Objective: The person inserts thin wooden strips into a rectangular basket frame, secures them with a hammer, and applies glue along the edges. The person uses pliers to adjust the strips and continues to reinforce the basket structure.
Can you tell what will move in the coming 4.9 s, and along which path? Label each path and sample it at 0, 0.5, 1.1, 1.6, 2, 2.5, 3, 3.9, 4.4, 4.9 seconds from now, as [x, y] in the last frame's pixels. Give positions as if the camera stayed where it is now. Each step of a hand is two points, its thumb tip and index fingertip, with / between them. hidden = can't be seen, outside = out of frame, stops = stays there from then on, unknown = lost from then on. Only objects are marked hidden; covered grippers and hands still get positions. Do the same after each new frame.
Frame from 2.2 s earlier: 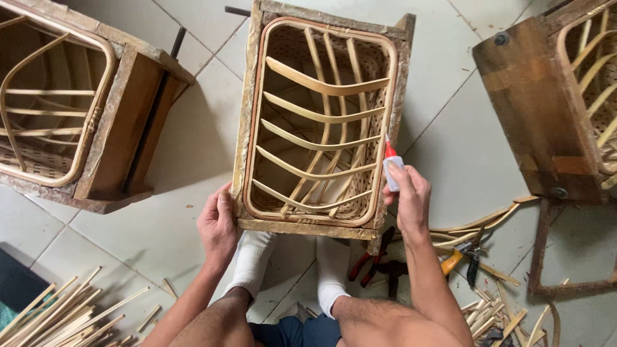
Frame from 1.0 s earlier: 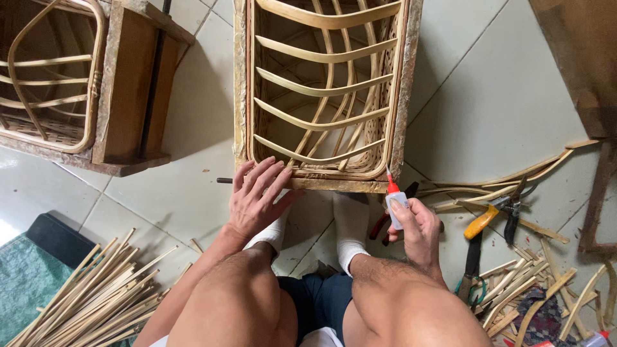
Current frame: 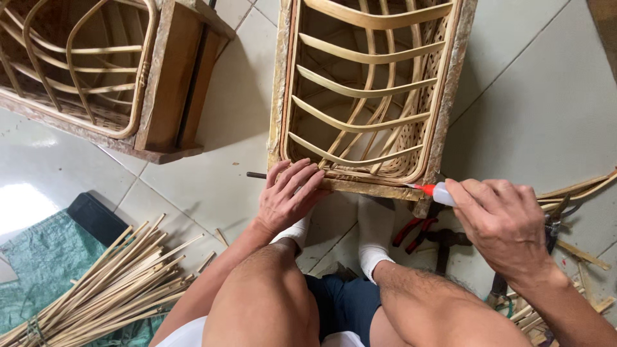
small glue bottle with red nozzle: [441, 193] [507, 160] [481, 140] stops
red-handled pliers: [417, 227] [417, 227] [417, 227] [430, 225] [434, 225] [474, 216] [430, 171] [465, 183] [428, 220] [458, 216]
left hand: [324, 189]/[322, 170] [317, 202]/[306, 204] [314, 170]/[317, 191] [304, 166]/[317, 199] [310, 169]/[320, 199] [312, 168]/[319, 196] [309, 167]/[319, 200] [306, 169]/[317, 201] [307, 170]/[320, 201] [304, 177]/[319, 204]
right hand: [455, 206]/[451, 180] [492, 165]/[507, 159] [453, 201]/[475, 190] [407, 243]/[444, 221] [423, 223]/[435, 222] [462, 233]/[461, 216] [464, 188]/[447, 164] [478, 210]/[481, 198] [431, 236]/[432, 228] [452, 226]/[455, 220]

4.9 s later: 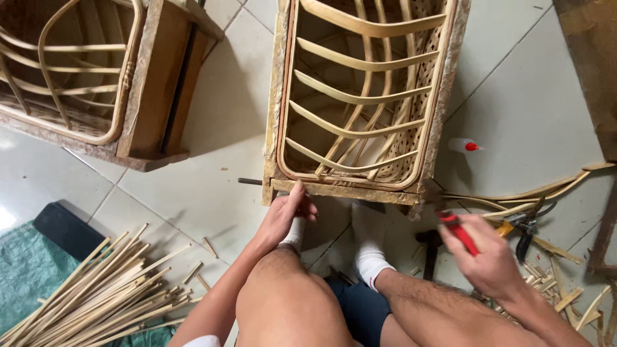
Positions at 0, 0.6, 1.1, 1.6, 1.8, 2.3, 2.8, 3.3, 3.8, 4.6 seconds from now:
small glue bottle with red nozzle: [463, 146] [463, 146] [463, 146] [463, 146] [463, 146] [463, 147] [423, 205] [379, 197] [386, 195] [425, 205]
red-handled pliers: [451, 224] [376, 177] [314, 160] [503, 189] [432, 233] [401, 221] stops
left hand: [300, 186]/[314, 213] [274, 172]/[262, 151] [281, 166]/[266, 148] [301, 187]/[282, 160] [308, 196]/[304, 164] [308, 192]/[307, 166] [305, 183]/[283, 156] [278, 169]/[264, 150] stops
right hand: [445, 233]/[448, 227] [409, 203]/[393, 173] [341, 161]/[333, 151] [476, 209]/[488, 212] [429, 238]/[434, 238] [455, 151]/[478, 144] [420, 220]/[430, 191] [391, 211]/[386, 183] [402, 212]/[398, 183] [438, 222]/[438, 193]

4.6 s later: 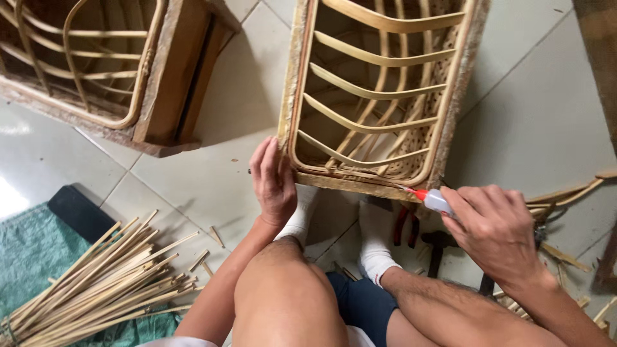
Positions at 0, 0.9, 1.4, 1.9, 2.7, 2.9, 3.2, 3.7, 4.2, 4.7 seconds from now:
small glue bottle with red nozzle: [434, 200] [424, 179] [475, 155] [543, 28] [299, 66] [285, 60] [270, 62] outside [487, 136] [481, 143]
left hand: [283, 160]/[274, 140] [279, 265]/[287, 235] [272, 226]/[283, 232] [228, 190]/[253, 209] [267, 145]/[254, 120] [268, 145]/[256, 120] [268, 145]/[255, 121] [262, 144]/[257, 125] [258, 141]/[259, 127] [93, 135]/[60, 138]
right hand: [445, 217]/[446, 188] [422, 195]/[423, 164] [460, 169]/[466, 146] [542, 71]/[513, 23] [314, 62]/[293, 48] [297, 55]/[280, 48] [283, 53]/[266, 46] [398, 7]/outside [474, 133]/[489, 132] [443, 181]/[465, 170]

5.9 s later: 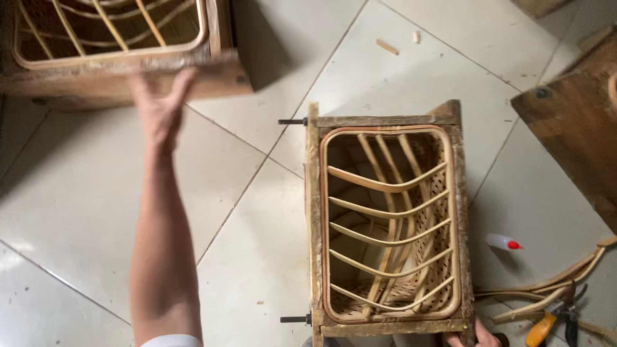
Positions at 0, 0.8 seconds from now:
rattan basket in wooden mold with five cross strips: [389, 227] [367, 230]
rattan basket in brown wooden mold with crossed strips: [116, 29] [182, 44]
left hand: [201, 82]/[143, 62] [258, 204]/[237, 190]
right hand: [444, 327]/[457, 294] [473, 260]/[486, 233]

